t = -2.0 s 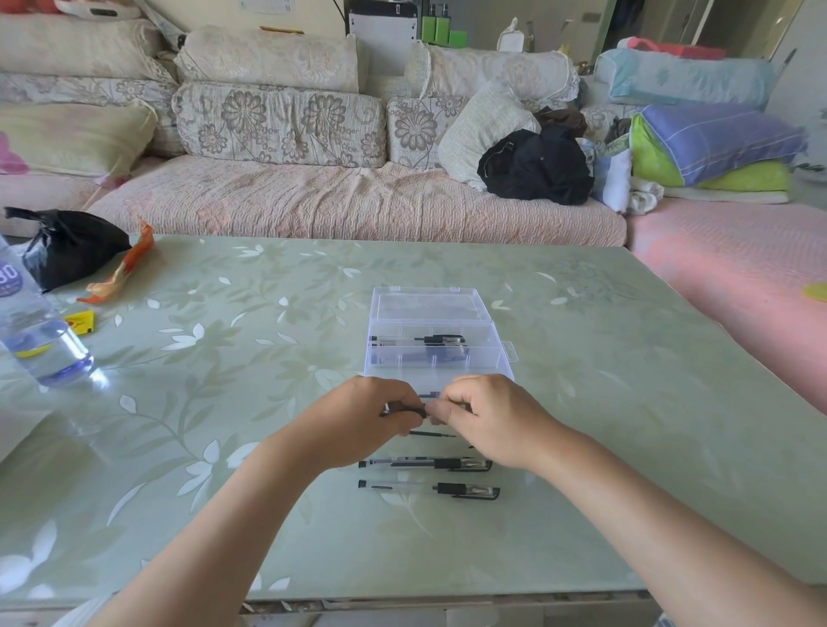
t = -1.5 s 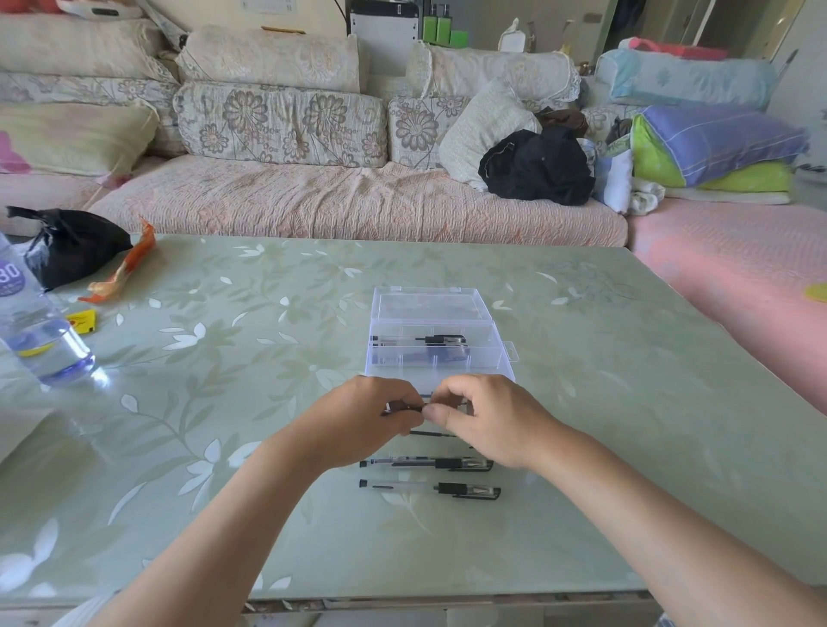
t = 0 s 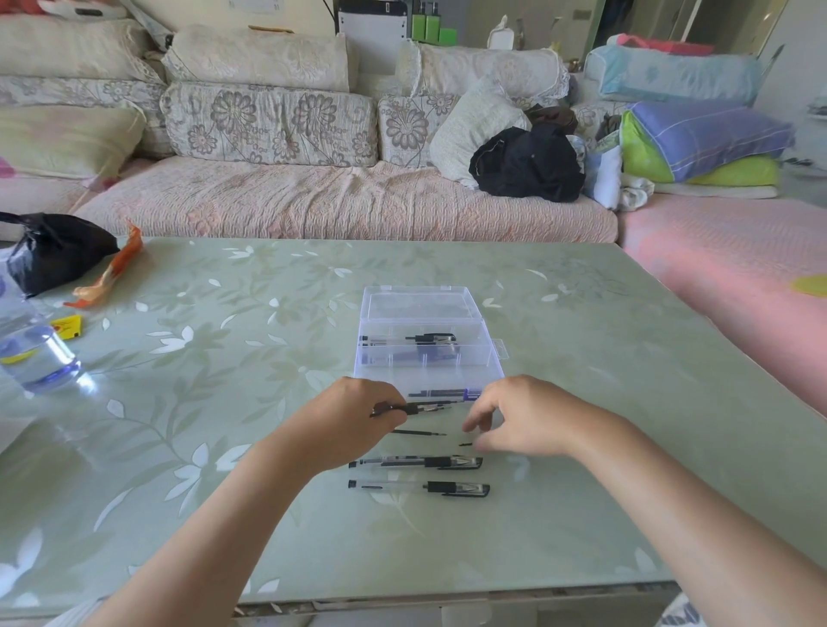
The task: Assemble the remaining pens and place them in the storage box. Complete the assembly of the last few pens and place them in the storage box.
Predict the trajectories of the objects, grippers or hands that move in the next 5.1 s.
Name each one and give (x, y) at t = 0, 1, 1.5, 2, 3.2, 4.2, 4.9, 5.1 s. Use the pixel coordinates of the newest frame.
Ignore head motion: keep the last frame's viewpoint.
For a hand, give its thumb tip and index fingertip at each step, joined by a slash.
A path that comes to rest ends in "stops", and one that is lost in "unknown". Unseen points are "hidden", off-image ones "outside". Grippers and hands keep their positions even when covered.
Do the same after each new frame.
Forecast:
black-grip gel pen (first): (390, 408) (393, 407) (403, 413) (401, 397) (407, 340) stops
black-grip gel pen (second): (416, 462) (416, 462) (416, 462) (416, 462) (416, 462) (417, 429) (404, 403) (402, 406)
left hand: (401, 409)/(408, 416) (410, 410)/(416, 413) (403, 412)/(410, 424) (411, 392)/(416, 379) (389, 384)/(372, 337) (400, 432)/(401, 430) (416, 406)/(415, 410) (411, 409)/(410, 412)
right hand: (473, 441)/(463, 428) (445, 416)/(445, 405) (432, 415)/(430, 422) (435, 399)/(421, 393) (446, 329)/(427, 327) (457, 428)/(448, 422) (435, 406)/(440, 420) (432, 407)/(443, 421)

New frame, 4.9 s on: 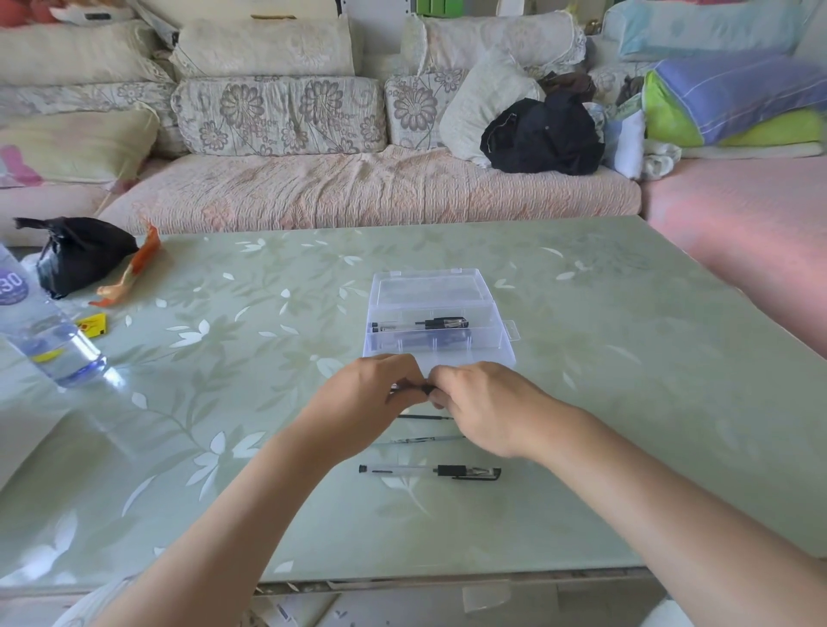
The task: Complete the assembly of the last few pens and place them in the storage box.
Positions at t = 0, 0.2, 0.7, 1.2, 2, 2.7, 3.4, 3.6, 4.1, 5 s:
black-grip gel pen (second): (411, 388) (409, 391) (424, 399) (425, 399) (415, 398) (408, 401) (410, 403) (411, 396) (407, 378) (369, 386)
left hand: (422, 390)/(421, 395) (417, 393)/(416, 396) (435, 403)/(429, 406) (436, 399)/(432, 399) (417, 404)/(424, 395) (408, 396)/(412, 416) (417, 404)/(415, 406) (410, 392)/(412, 402) (402, 370)/(406, 388) (377, 388)/(378, 394)
right hand: (440, 389)/(447, 404) (437, 391)/(449, 405) (446, 402)/(459, 417) (450, 404)/(456, 406) (468, 394)/(451, 378) (441, 396)/(445, 394) (443, 402)/(451, 401) (447, 397)/(454, 395) (445, 376)/(454, 375) (471, 387)/(476, 391)

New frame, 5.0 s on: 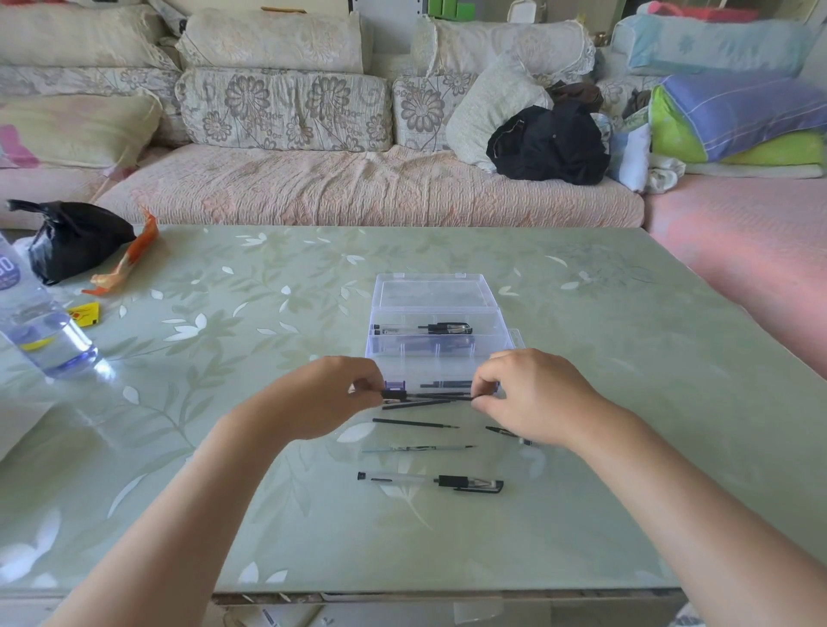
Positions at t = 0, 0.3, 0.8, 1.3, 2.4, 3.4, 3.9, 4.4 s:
black-grip gel pen (second): (371, 390) (349, 383) (379, 400) (382, 409) (382, 380) (375, 377) (373, 383) (382, 392)
thin black ink refill: (437, 396) (446, 409) (424, 418) stops
thin black ink refill: (450, 384) (450, 384) (450, 384) (450, 384) (448, 376) (431, 346) (447, 378) (449, 388)
left hand: (380, 393)/(380, 400) (355, 396)/(359, 387) (395, 401)/(395, 396) (395, 418)/(394, 411) (387, 386)/(385, 385) (393, 382)/(380, 387) (384, 386)/(408, 387) (382, 389)/(420, 393)
right hand: (476, 397)/(481, 401) (488, 406)/(490, 412) (488, 415)/(485, 415) (475, 441)/(473, 432) (455, 377)/(456, 371) (454, 346)/(449, 348) (475, 376)/(464, 380) (479, 385)/(470, 391)

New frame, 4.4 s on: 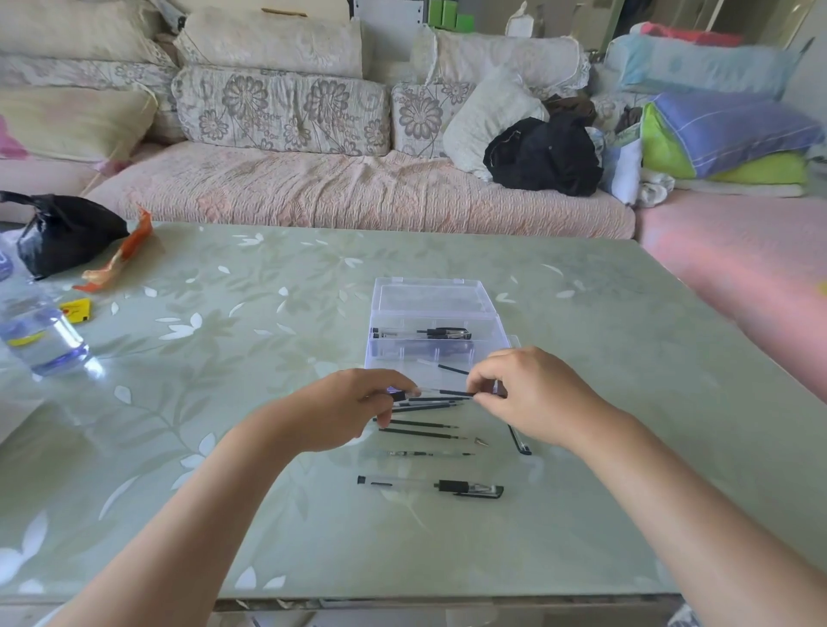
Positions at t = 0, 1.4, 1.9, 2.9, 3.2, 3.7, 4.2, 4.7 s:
black-grip gel pen (second): (384, 396) (394, 409) (397, 415) (406, 422) (407, 418) (409, 414) stops
thin black ink refill: (451, 393) (437, 409) (435, 418) hidden hidden hidden hidden hidden
small conical pen tip: (479, 441) (479, 441) (475, 434) (466, 419) (452, 417) (445, 413) hidden hidden
left hand: (384, 392)/(422, 397) (403, 413)/(445, 402) (411, 420)/(443, 405) (417, 423)/(447, 421) (415, 419)/(446, 416) (416, 419)/(437, 418) (421, 416)/(435, 417) (422, 416)/(438, 415)
right hand: (481, 390)/(472, 396) (458, 408)/(447, 408) (449, 417)/(450, 417) (471, 418)/(466, 416) (457, 419)/(457, 414) (451, 413)/(452, 411) (440, 406)/(456, 420) (441, 418)/(454, 410)

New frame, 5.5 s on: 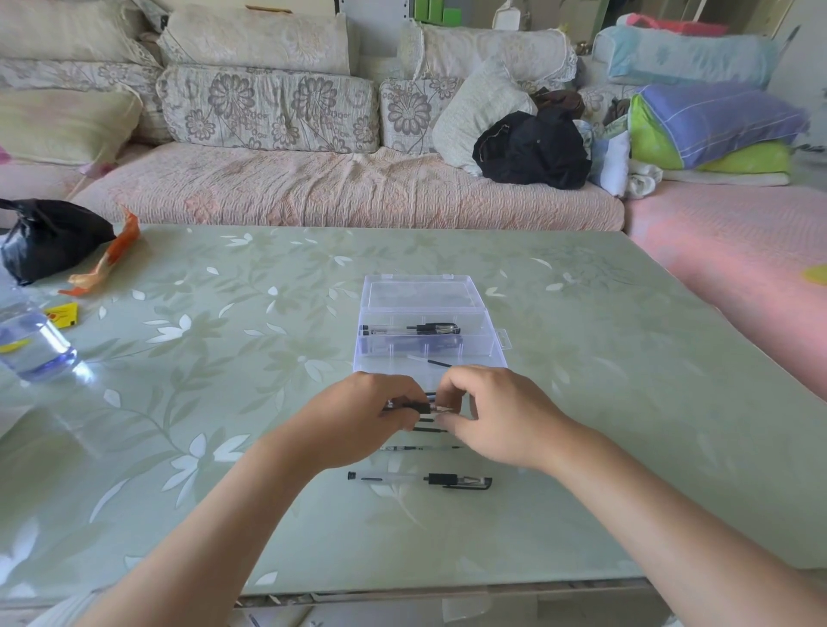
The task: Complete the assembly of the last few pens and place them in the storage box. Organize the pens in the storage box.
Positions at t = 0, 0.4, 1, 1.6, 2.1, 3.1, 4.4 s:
black-grip gel pen (second): (401, 406) (403, 407) (405, 405) (408, 407) (418, 405) (414, 330) (411, 329)
pen cap with black clip: hidden hidden (508, 433) (475, 412) (465, 404) (459, 324) (446, 328)
left hand: (410, 411)/(425, 411) (412, 410)/(429, 411) (420, 403)/(430, 403) (422, 408)/(429, 407) (417, 405)/(423, 419) (381, 360)/(368, 321) (424, 442)/(424, 431)
right hand: (434, 413)/(447, 410) (435, 408)/(444, 416) (494, 415)/(503, 404) (464, 416)/(465, 405) (444, 408)/(448, 405) (450, 327)/(448, 324) (439, 471)/(441, 452)

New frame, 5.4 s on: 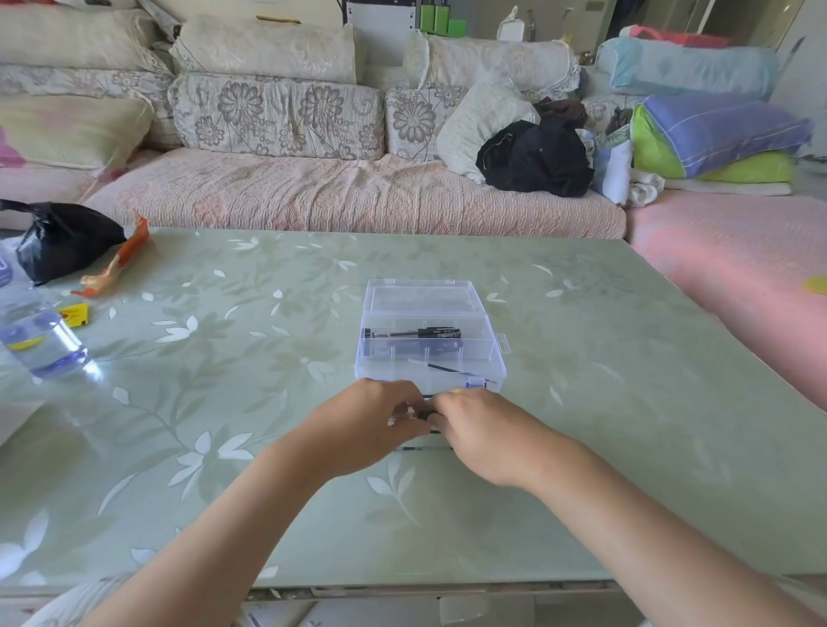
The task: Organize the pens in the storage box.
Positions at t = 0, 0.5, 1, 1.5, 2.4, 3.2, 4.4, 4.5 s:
left hand: (424, 418)/(423, 416) (414, 407)/(414, 409) (437, 413)/(427, 409) (425, 410)/(421, 409) (413, 415)/(414, 411) (406, 393)/(410, 411) (409, 395)/(403, 408) (418, 407)/(409, 396)
right hand: (433, 413)/(444, 431) (429, 405)/(448, 423) (443, 407)/(458, 428) (445, 408)/(442, 408) (450, 411)/(437, 398) (432, 409)/(442, 401) stops

